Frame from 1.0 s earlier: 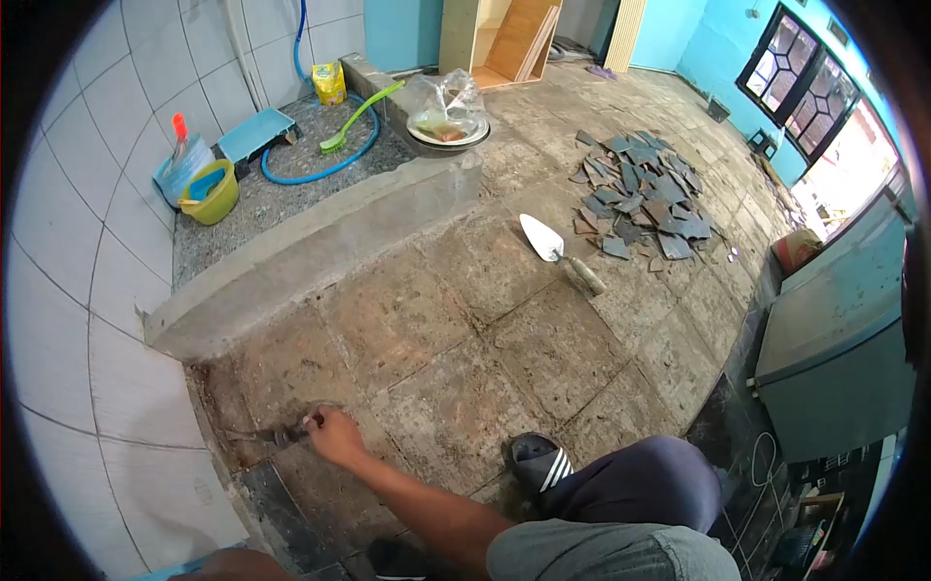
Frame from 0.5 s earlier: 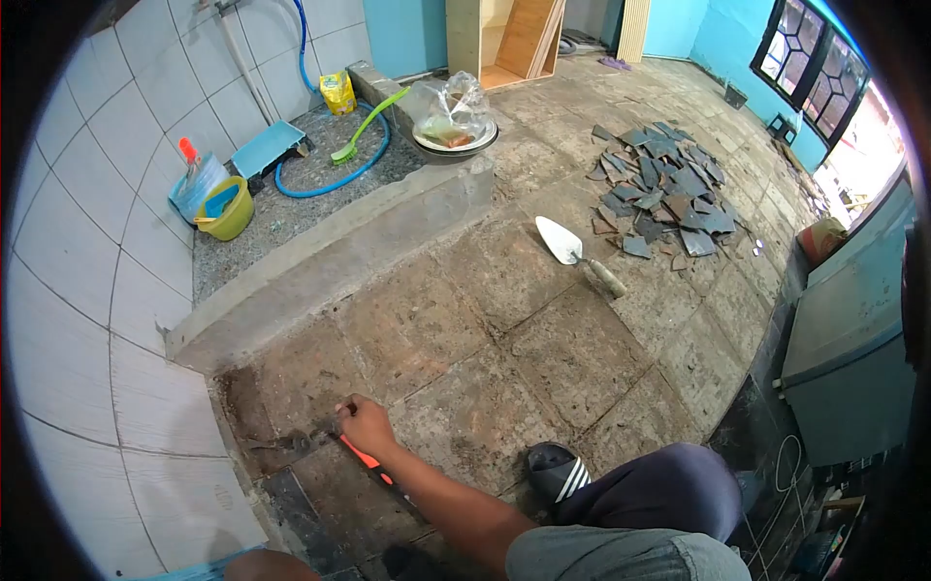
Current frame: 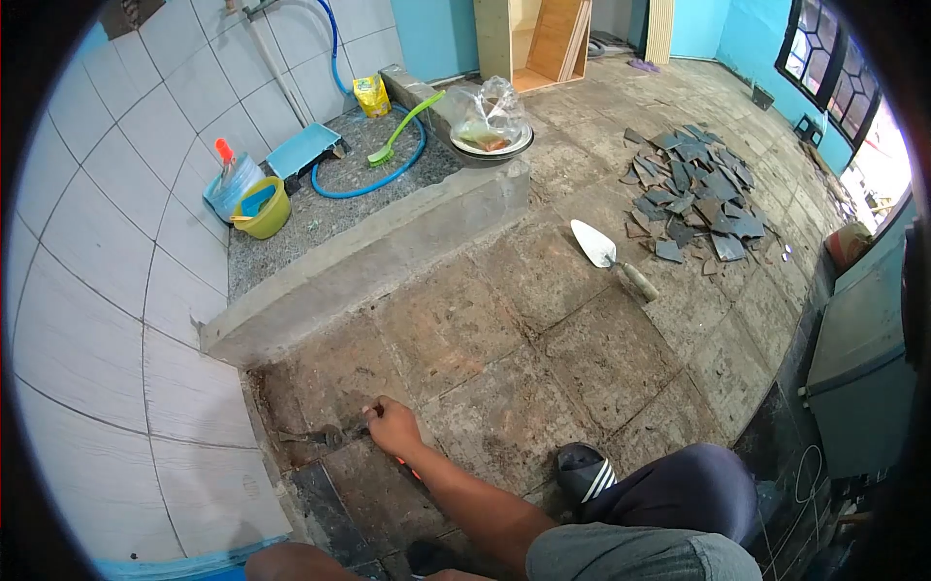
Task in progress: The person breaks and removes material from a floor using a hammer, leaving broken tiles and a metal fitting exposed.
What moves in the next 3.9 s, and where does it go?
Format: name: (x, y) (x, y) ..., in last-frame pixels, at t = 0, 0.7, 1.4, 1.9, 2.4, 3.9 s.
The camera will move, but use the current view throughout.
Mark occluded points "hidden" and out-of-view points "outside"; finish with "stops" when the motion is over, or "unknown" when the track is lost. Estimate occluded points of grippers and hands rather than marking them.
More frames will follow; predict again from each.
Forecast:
claw hammer with orange and black handle: (399, 459) (398, 456) (392, 454) (387, 452) (414, 476) (467, 428)
small dark gray tile fragment: (332, 436) (332, 436) (332, 436) (332, 436) hidden (277, 401)

